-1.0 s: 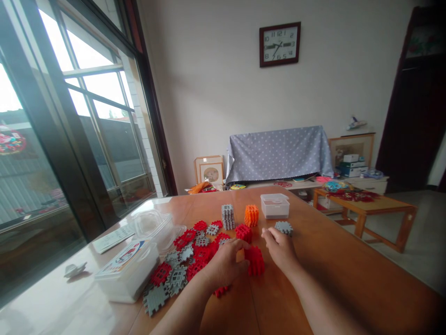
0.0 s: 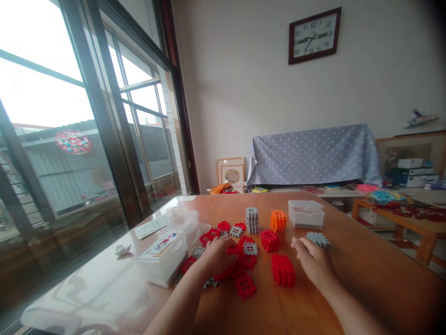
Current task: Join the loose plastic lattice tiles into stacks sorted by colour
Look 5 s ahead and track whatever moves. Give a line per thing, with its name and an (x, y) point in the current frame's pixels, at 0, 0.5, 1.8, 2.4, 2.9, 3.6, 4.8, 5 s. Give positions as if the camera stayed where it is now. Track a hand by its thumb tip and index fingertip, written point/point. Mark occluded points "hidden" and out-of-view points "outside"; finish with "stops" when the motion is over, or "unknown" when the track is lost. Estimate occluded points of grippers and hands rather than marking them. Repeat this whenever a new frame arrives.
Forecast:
red lattice tile: hidden (234, 250) (275, 243) (280, 257) (280, 257) (280, 257) (280, 257) hidden
red lattice tile: hidden hidden hidden hidden hidden hidden (246, 237) (270, 255)
left hand: (234, 258)/(235, 251) (235, 254)/(234, 250) (270, 236)/(269, 235) (263, 245)/(262, 241) (254, 242)/(253, 238) (236, 249)/(234, 245) (249, 231)/(246, 236) (264, 246)/(260, 237)
right hand: (294, 239)/(294, 250) (294, 240)/(294, 251) (281, 257)/(283, 232) (289, 262)/(286, 241) (289, 266)/(286, 248) (293, 250)/(292, 248) (295, 245)/(294, 243) (287, 252)/(288, 237)

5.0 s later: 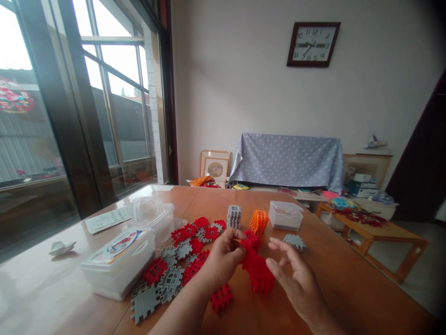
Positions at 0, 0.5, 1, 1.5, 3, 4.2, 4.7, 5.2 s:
red lattice tile: (252, 262) (258, 257) (263, 262) (263, 262) (263, 262) (263, 262) hidden hidden
red lattice tile: hidden hidden hidden hidden hidden (249, 239) (263, 250) (268, 261)
left hand: (247, 253)/(244, 242) (253, 252)/(247, 243) (245, 255)/(245, 249) (252, 264)/(249, 256) (201, 249)/(199, 244) (238, 234)/(242, 234) (251, 243)/(254, 243) (247, 253)/(245, 252)
right hand: (272, 260)/(273, 242) (262, 271)/(262, 247) (271, 268)/(266, 251) (271, 276)/(266, 254) (279, 243)/(275, 256) (272, 255)/(277, 233) (266, 263)/(266, 239) (272, 263)/(269, 249)

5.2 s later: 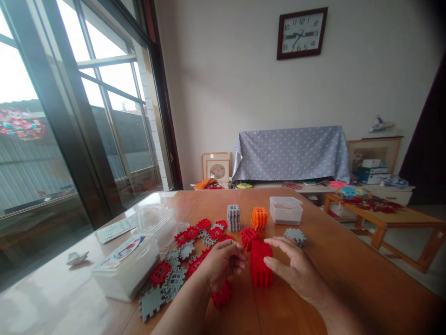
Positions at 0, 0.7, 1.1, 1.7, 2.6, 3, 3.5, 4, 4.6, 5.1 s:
red lattice tile: (222, 224) (222, 224) (222, 224) (222, 224) (229, 230) (235, 234) (246, 248) (255, 248) (261, 257) (261, 257)
left hand: (243, 249)/(241, 249) (244, 256)/(244, 256) (219, 222)/(219, 223) (217, 229)/(219, 230) unknown
right hand: (267, 258)/(265, 244) (274, 247)/(269, 244) (278, 239)/(276, 251) (273, 239)/(272, 251) (275, 238)/(274, 249) (278, 244)/(277, 236) (253, 262)/(251, 239) (259, 260)/(258, 240) (268, 263)/(267, 243) (281, 241)/(281, 249)

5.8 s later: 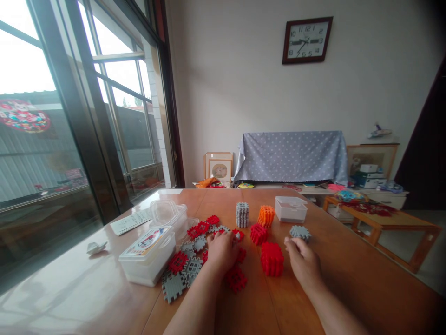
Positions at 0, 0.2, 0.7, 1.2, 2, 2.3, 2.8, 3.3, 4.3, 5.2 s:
short stack of grey tiles: (300, 234) (300, 234) (300, 234) (300, 234) (300, 234) (300, 234) (300, 234) (294, 230) (294, 263) (297, 264)
left hand: (236, 245)/(236, 245) (226, 236)/(227, 230) (211, 222)/(210, 219) (219, 253)/(216, 242) (255, 256)/(249, 246) (258, 256)/(251, 247) (265, 264)/(253, 247) (273, 271)/(257, 247) (270, 276)/(258, 249) (270, 281)/(258, 241)
right hand: (288, 239)/(287, 250) (288, 240)/(287, 251) (286, 240)/(290, 253) (285, 240)/(286, 250) (292, 245)/(285, 244) (297, 252)/(291, 250) (301, 233)/(311, 226) (288, 231)/(301, 220) (294, 270)/(294, 248) (300, 272)/(298, 240)

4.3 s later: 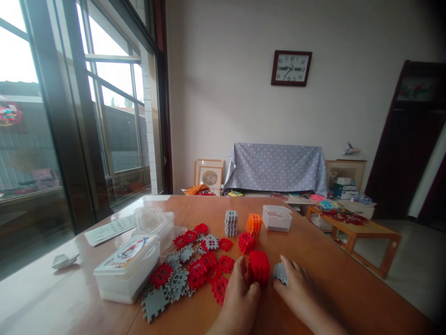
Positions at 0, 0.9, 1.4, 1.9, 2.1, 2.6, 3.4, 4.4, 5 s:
large stack of red tiles: (259, 267) (259, 267) (258, 266) (259, 266) (259, 265) (266, 261) (274, 241) (273, 235) (273, 237)
left hand: (257, 286)/(247, 258) (257, 291)/(246, 250) (259, 289)/(253, 249) (261, 290)/(255, 248) (262, 287)/(257, 248) (269, 281)/(263, 250) (276, 255)/(267, 236) (279, 252)/(270, 235) (246, 310)/(245, 294)
right hand: (280, 279)/(281, 256) (286, 280)/(284, 248) (284, 277)/(284, 248) (277, 282)/(282, 247) (279, 279)/(281, 248) (290, 278)/(290, 249) (298, 281)/(297, 253) (297, 281)/(295, 255) (286, 283)/(287, 259)

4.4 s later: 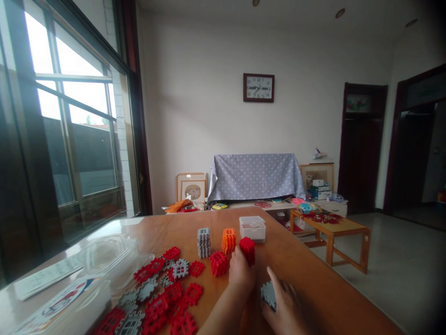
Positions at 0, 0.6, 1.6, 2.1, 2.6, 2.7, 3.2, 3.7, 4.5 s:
left hand: (252, 270)/(244, 252) outside outside/(190, 334) outside outside/(177, 313) (153, 331)/(165, 308) (164, 321)/(165, 321) (160, 318)/(164, 318) (150, 285)/(150, 289)
right hand: (271, 303)/(268, 271) (258, 308)/(259, 278) (211, 304)/(223, 275) (226, 286)/(231, 277) (228, 281)/(228, 276) (230, 280)/(228, 276) (226, 282)/(224, 281) (227, 280)/(225, 287) (229, 278)/(225, 287)

